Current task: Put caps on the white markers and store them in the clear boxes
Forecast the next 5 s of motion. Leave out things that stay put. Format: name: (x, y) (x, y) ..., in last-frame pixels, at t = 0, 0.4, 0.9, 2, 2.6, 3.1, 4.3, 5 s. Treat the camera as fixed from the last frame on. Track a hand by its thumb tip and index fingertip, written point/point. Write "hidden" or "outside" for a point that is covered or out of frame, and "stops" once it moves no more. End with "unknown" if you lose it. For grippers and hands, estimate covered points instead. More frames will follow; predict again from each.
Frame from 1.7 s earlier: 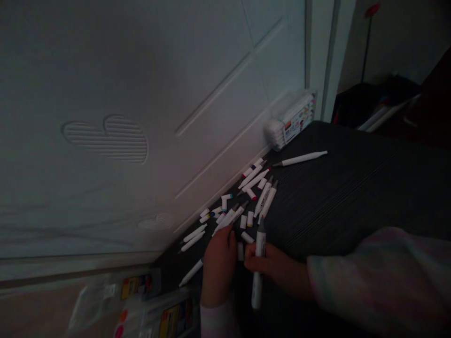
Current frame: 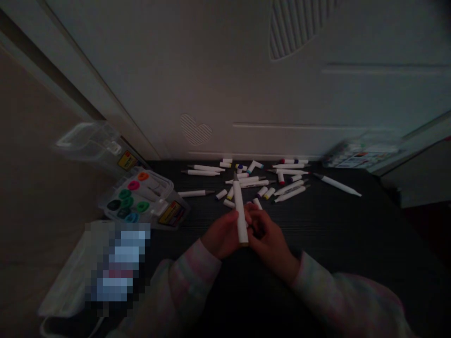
white marker with brown ends: (240, 208) (240, 211) (248, 209) (248, 211) (250, 213) (254, 211) stops
white marker cap: hidden (264, 215) (274, 206) (284, 200) (286, 200) (278, 203) stops
white marker cap with brown end: (243, 237) (244, 242) (251, 237) (228, 219) stops
left hand: (241, 212)/(248, 222) (243, 217)/(250, 223) (258, 226)/(258, 225) (245, 218)/(243, 214) (245, 218)/(244, 215) (246, 219)/(245, 213) (247, 222)/(244, 213) (245, 219)/(242, 211)
right hand: (241, 229)/(244, 223) (263, 213)/(261, 217) (274, 203)/(274, 211) (286, 200)/(287, 199) (287, 200)/(287, 197) (281, 200)/(276, 199) (285, 202)/(285, 202) (284, 203)/(284, 202)

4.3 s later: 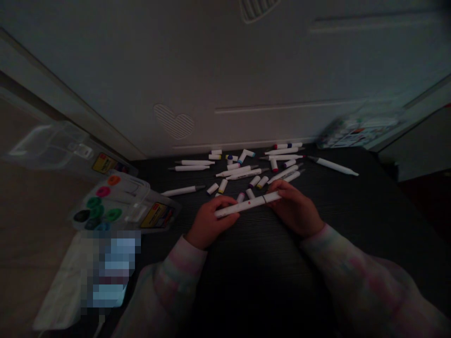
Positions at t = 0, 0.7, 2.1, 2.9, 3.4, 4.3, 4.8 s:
white marker with brown ends: (247, 205) (246, 203) (248, 213) (248, 217) (249, 216) (249, 203) (252, 202)
white marker cap: (272, 197) (271, 195) (270, 208) (270, 213) (271, 212) (270, 196) (275, 194)
white marker cap with brown end: (221, 213) (221, 212) (221, 219) (223, 221) (224, 220) (230, 209) (228, 211)
left hand: (239, 216)/(237, 207) (237, 213)/(235, 204) (239, 218)/(239, 216) (242, 220)/(239, 220) (243, 220)/(240, 218) (221, 215)/(222, 202) (150, 227)/(71, 245)
right hand: (276, 191)/(276, 191) (277, 192)/(276, 191) (265, 194)/(276, 204) (268, 192)/(270, 210) (267, 193)/(271, 209) (270, 188)/(274, 196) (275, 185)/(276, 192)

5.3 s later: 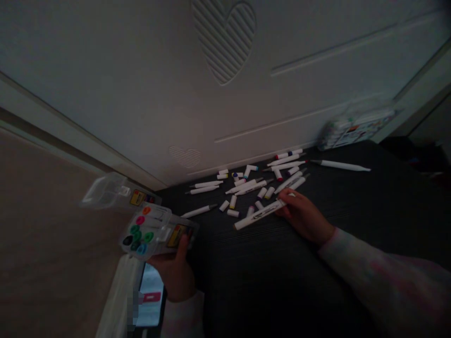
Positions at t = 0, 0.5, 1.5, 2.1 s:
left hand: (187, 234)/(150, 239) (184, 232)/(158, 234) (185, 233)/(157, 233) (188, 238)/(171, 234)

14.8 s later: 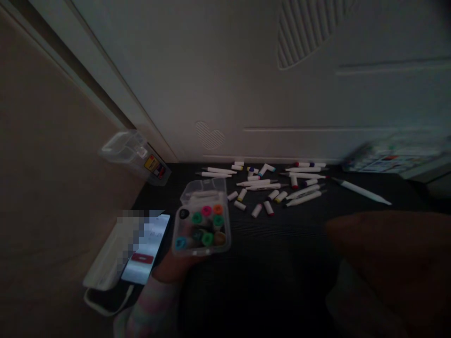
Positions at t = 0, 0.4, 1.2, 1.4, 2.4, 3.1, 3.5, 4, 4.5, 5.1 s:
white marker with brown ends: (219, 238) (172, 189) (168, 192) stops
white marker cap with brown end: (219, 238) (172, 189) (168, 192) stops
clear box with colored markers: (202, 223) (164, 201) (164, 200) (165, 192) stops
uncapped white dual-tip marker: (304, 192) (304, 192) (304, 192) (304, 192) (304, 192) (279, 138) (294, 157) (301, 154) (284, 159) (223, 135)
left hand: (213, 247)/(210, 226) (190, 217)/(182, 202) (186, 219)/(165, 201) (162, 232)/(105, 221) (306, 201)/(303, 196) (279, 135)/(291, 148) (302, 143)/(321, 159) (306, 164)/(306, 159) (299, 170)/(292, 166) (252, 140)/(249, 132)

